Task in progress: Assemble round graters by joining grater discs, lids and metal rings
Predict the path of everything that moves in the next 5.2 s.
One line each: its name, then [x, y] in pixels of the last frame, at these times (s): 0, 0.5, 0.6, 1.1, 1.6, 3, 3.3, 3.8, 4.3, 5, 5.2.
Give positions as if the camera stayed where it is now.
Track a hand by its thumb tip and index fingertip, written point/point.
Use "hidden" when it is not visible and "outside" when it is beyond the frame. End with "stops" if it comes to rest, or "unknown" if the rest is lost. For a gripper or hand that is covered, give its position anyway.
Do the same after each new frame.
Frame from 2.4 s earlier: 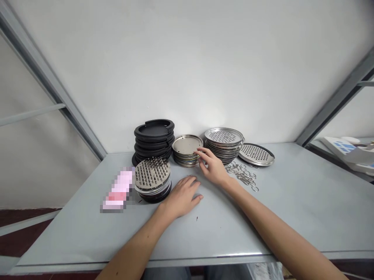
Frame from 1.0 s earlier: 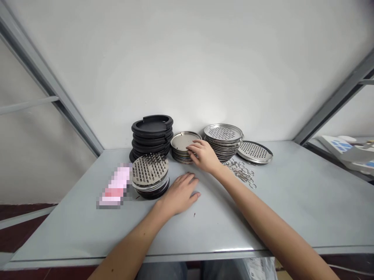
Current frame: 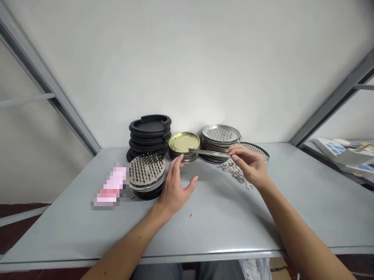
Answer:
plain silver metal lid: [210, 153] [202, 175] [201, 176] [202, 182] stops
spiked metal grater disc: [147, 169] [147, 169] [147, 169] [147, 169] [147, 168] [144, 148] [179, 162] [210, 181] [211, 163] [203, 177] [202, 177]
left hand: [194, 177]/[183, 156] [196, 180]/[195, 171] [197, 184]/[195, 172] [193, 192]/[200, 184] [151, 183]/[151, 171] [138, 156]/[142, 154] [174, 172]/[184, 176] [210, 194]/[218, 199] [187, 181]/[200, 176] [193, 183]/[198, 175] [193, 180]/[191, 172]
right hand: [233, 157]/[230, 157] [217, 183]/[214, 183] [215, 188]/[212, 188] [213, 171]/[210, 173] [213, 171]/[210, 173] [212, 171]/[209, 174] [212, 168]/[209, 170] [215, 169]/[206, 170] [223, 157]/[219, 152] [213, 166]/[208, 163] [212, 167]/[208, 164]

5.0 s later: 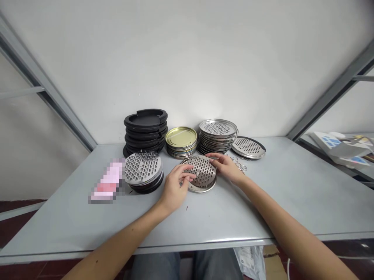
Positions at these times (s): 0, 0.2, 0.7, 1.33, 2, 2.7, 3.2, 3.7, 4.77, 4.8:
spiked metal grater disc: [199, 171] [199, 171] [204, 167] [217, 152] [210, 161] [198, 171] [195, 175] stops
left hand: [189, 177]/[193, 168] [189, 174]/[187, 166] [190, 177]/[188, 170] [190, 185]/[191, 172] [197, 194]/[182, 168] [196, 197]/[186, 167] [187, 176]/[187, 166] [185, 173]/[186, 165] [190, 182]/[185, 164] [189, 182]/[184, 165]
right hand: [209, 160]/[205, 157] [209, 161]/[205, 158] [214, 155]/[210, 153] [232, 144]/[229, 141] [221, 150]/[218, 148] [208, 159]/[202, 157] [206, 163]/[198, 161] [206, 161]/[200, 158] [206, 162]/[203, 161] [206, 162]/[203, 161]

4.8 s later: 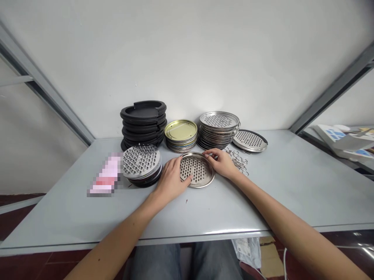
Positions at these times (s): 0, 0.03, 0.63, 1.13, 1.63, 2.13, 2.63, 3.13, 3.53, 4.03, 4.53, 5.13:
left hand: [189, 175]/[184, 158] [189, 176]/[184, 158] [189, 176]/[185, 162] [189, 174]/[186, 163] [188, 173]/[187, 163] [188, 174]/[187, 163] [189, 172]/[185, 158] [186, 169]/[184, 157] [184, 166]/[182, 157] [185, 169]/[184, 161] stops
right hand: [206, 155]/[203, 155] [206, 156]/[203, 155] [206, 157]/[202, 156] [205, 157]/[202, 157] [203, 160]/[200, 159] [200, 156]/[199, 158] [200, 157]/[199, 159] [199, 153]/[197, 155] [198, 152]/[196, 151] [198, 159]/[197, 160] [199, 158]/[198, 160] [201, 150]/[199, 151]

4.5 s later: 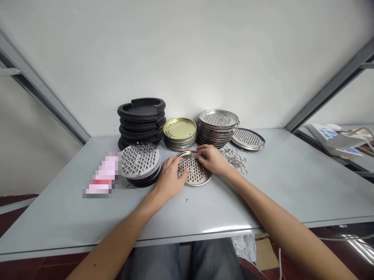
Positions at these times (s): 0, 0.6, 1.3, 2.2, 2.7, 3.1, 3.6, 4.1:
spiked metal grater disc: [192, 169] [193, 161] [192, 164] [193, 168] [193, 168] [192, 168] [193, 169] [194, 170]
right hand: [199, 157]/[197, 159] [201, 148]/[198, 149] [196, 153]/[195, 154] [198, 155]/[196, 156] [201, 154]/[198, 156] [200, 157]/[195, 158] [200, 158]/[195, 158] [202, 159]/[198, 159]

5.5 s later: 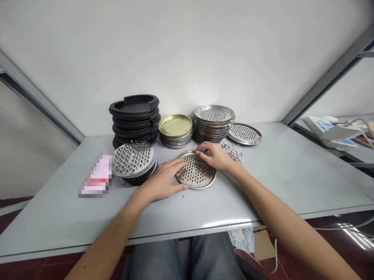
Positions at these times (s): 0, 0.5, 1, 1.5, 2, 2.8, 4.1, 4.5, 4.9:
left hand: [186, 186]/[188, 163] [188, 188]/[188, 159] [190, 189]/[187, 158] [191, 190]/[186, 157] [191, 191]/[185, 156] [192, 193]/[187, 158] [190, 187]/[188, 158] [186, 185]/[192, 160] [191, 186]/[186, 158]
right hand: [197, 153]/[197, 155] [192, 159]/[188, 154] [191, 157]/[188, 158] [192, 151]/[193, 160] [191, 154]/[193, 163] [193, 153]/[191, 161] [196, 151]/[192, 150] [194, 154]/[190, 151] [195, 154]/[191, 152]

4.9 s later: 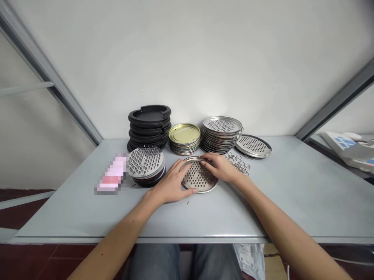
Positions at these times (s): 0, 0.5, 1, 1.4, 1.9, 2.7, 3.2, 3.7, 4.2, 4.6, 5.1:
perforated silver rimmed lid: [223, 124] [223, 124] [223, 124] [223, 124] [221, 124] [223, 116] [215, 122] [200, 153] [200, 162] [200, 167] [200, 173]
left hand: [196, 193]/[194, 165] [196, 191]/[192, 168] [195, 191]/[192, 167] [195, 191]/[191, 165] [192, 187]/[192, 166] [192, 187]/[192, 166] [194, 182]/[182, 150] [196, 178]/[175, 146] [197, 187]/[187, 149] [198, 191]/[188, 152] [199, 195]/[193, 162]
right hand: [202, 162]/[198, 159] [202, 163]/[199, 161] [217, 148]/[211, 148] [229, 138]/[232, 126] [224, 133]/[222, 133] [237, 118]/[233, 116] [246, 119]/[235, 116] [221, 146]/[216, 147] [216, 155]/[213, 153] [219, 159]/[215, 160] [217, 163]/[215, 168]

